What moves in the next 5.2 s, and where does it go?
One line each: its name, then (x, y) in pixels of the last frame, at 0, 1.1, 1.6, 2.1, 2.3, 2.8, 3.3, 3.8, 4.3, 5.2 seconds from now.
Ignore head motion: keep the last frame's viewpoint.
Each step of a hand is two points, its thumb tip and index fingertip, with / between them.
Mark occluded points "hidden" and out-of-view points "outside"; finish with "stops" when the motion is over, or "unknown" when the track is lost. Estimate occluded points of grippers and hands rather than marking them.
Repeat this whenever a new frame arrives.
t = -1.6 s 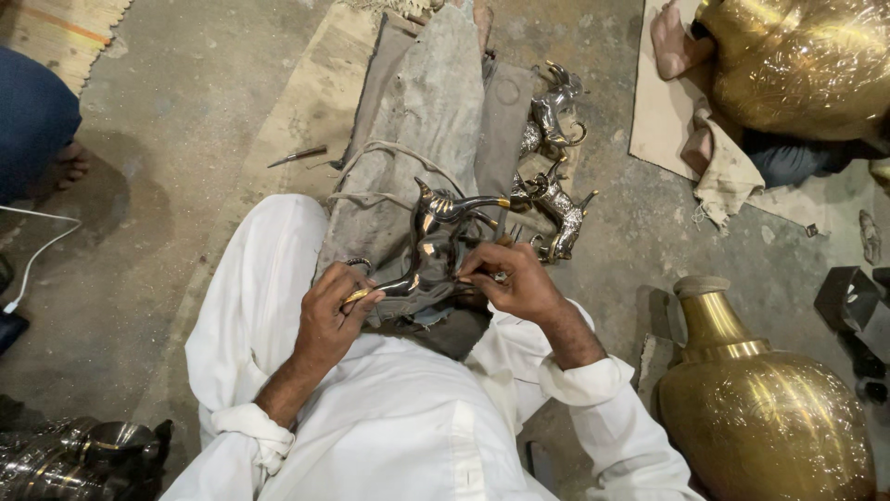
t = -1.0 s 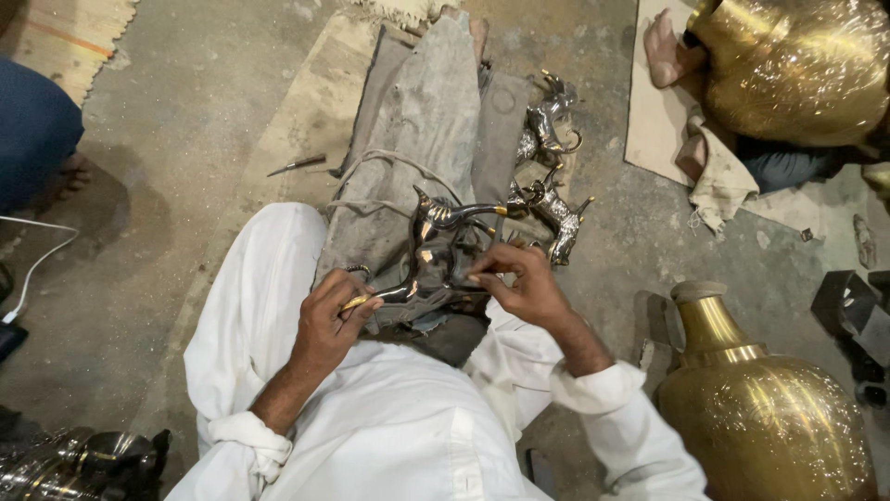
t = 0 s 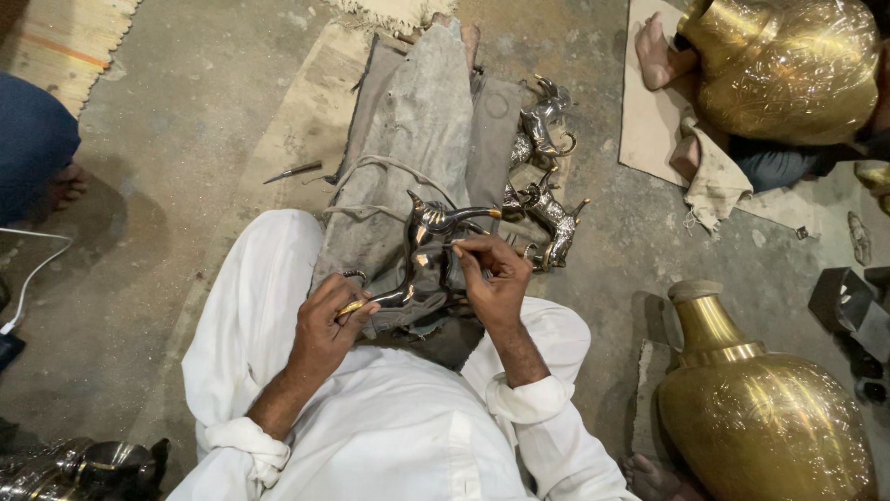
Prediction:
dark metal goat figurine with gold hooves and horns: (426, 253) (427, 253) (426, 253) (428, 252) (428, 253) (428, 254) (448, 234) (472, 160) stops
thin metal scribing tool: (467, 249) (470, 266) (467, 283) (470, 289) (471, 288) (473, 290) (518, 275) (476, 247) (448, 213) (455, 216)
left hand: (375, 306)/(362, 304) (377, 305)/(358, 308) (376, 304)/(361, 306) (376, 303)/(364, 302) (377, 303)/(362, 303) (376, 304)/(364, 304) (403, 273)/(376, 282) (433, 178)/(402, 193) (432, 180)/(401, 193) (438, 180)/(408, 190)
right hand: (460, 250)/(460, 243) (460, 268)/(459, 262) (459, 282)/(458, 277) (460, 287)/(457, 280) (459, 293)/(457, 285) (468, 292)/(461, 286) (508, 275)/(512, 271) (459, 240)/(462, 230) (435, 209)/(438, 196) (444, 214)/(445, 204)

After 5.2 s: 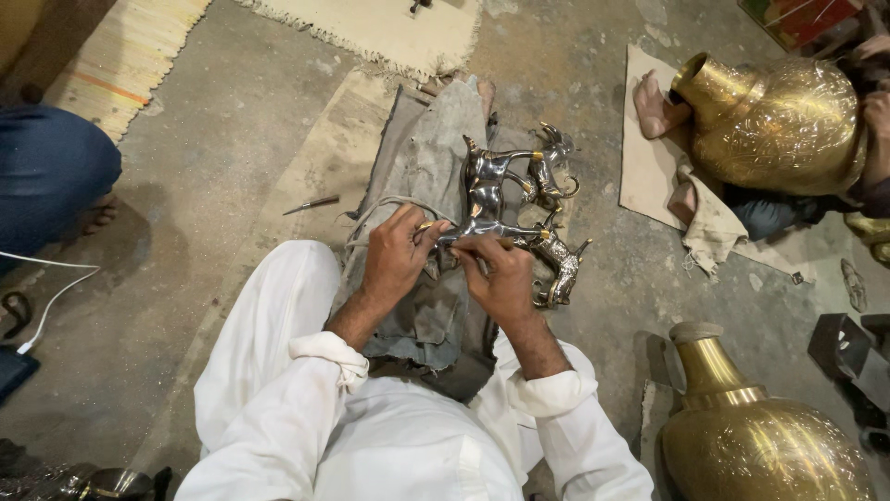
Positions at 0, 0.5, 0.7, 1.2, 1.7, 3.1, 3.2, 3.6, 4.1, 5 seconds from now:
dark metal goat figurine with gold hooves and horns: (484, 199) (484, 200) (485, 201) (482, 202) (457, 187) (427, 221) (424, 232) stops
thin metal scribing tool: (467, 253) (468, 254) (471, 260) (509, 253) (513, 214) hidden hidden (523, 241) (498, 222) (490, 226)
left hand: (453, 219)/(424, 228) (452, 220)/(423, 228) (452, 221)/(424, 229) (450, 220)/(419, 230) (437, 255)/(423, 255) (419, 286)/(396, 235) (414, 299)/(391, 243) (435, 357)/(439, 323) (447, 336)/(433, 314) (449, 335)/(428, 317)
right hand: (457, 251)/(459, 242) (458, 250)/(458, 241) (461, 256)/(457, 247) (522, 239)/(515, 248) (505, 195)/(502, 199) (472, 194)/(474, 201) (469, 207)/(470, 213) (510, 233)/(513, 223) (484, 216)/(487, 212) (480, 224)/(483, 219)

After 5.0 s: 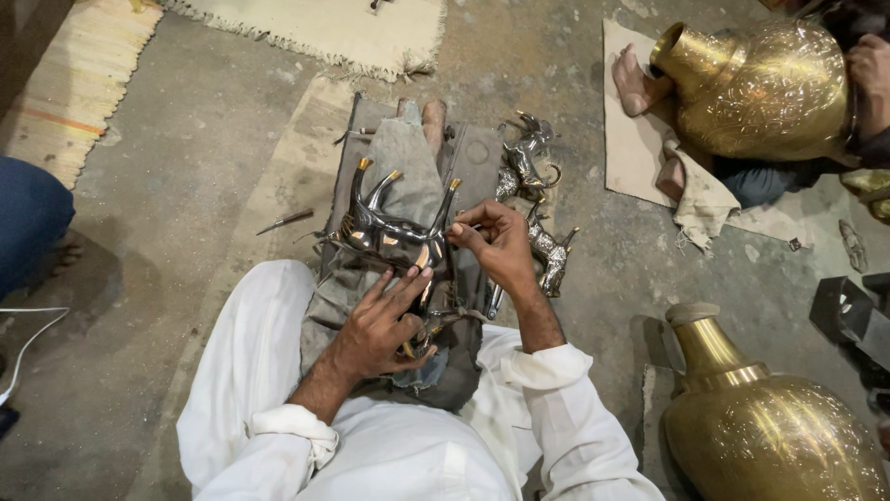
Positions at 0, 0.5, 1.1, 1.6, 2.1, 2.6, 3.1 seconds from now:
thin metal scribing tool: (467, 228) (473, 237) (472, 260) (478, 270) (466, 231) (467, 232) (471, 251)
right hand: (456, 227)/(459, 222) (460, 236)/(462, 232) (462, 259)/(465, 254) (464, 269)/(466, 266) (454, 230)/(456, 224) (454, 234)/(457, 228) (461, 252)/(464, 248)

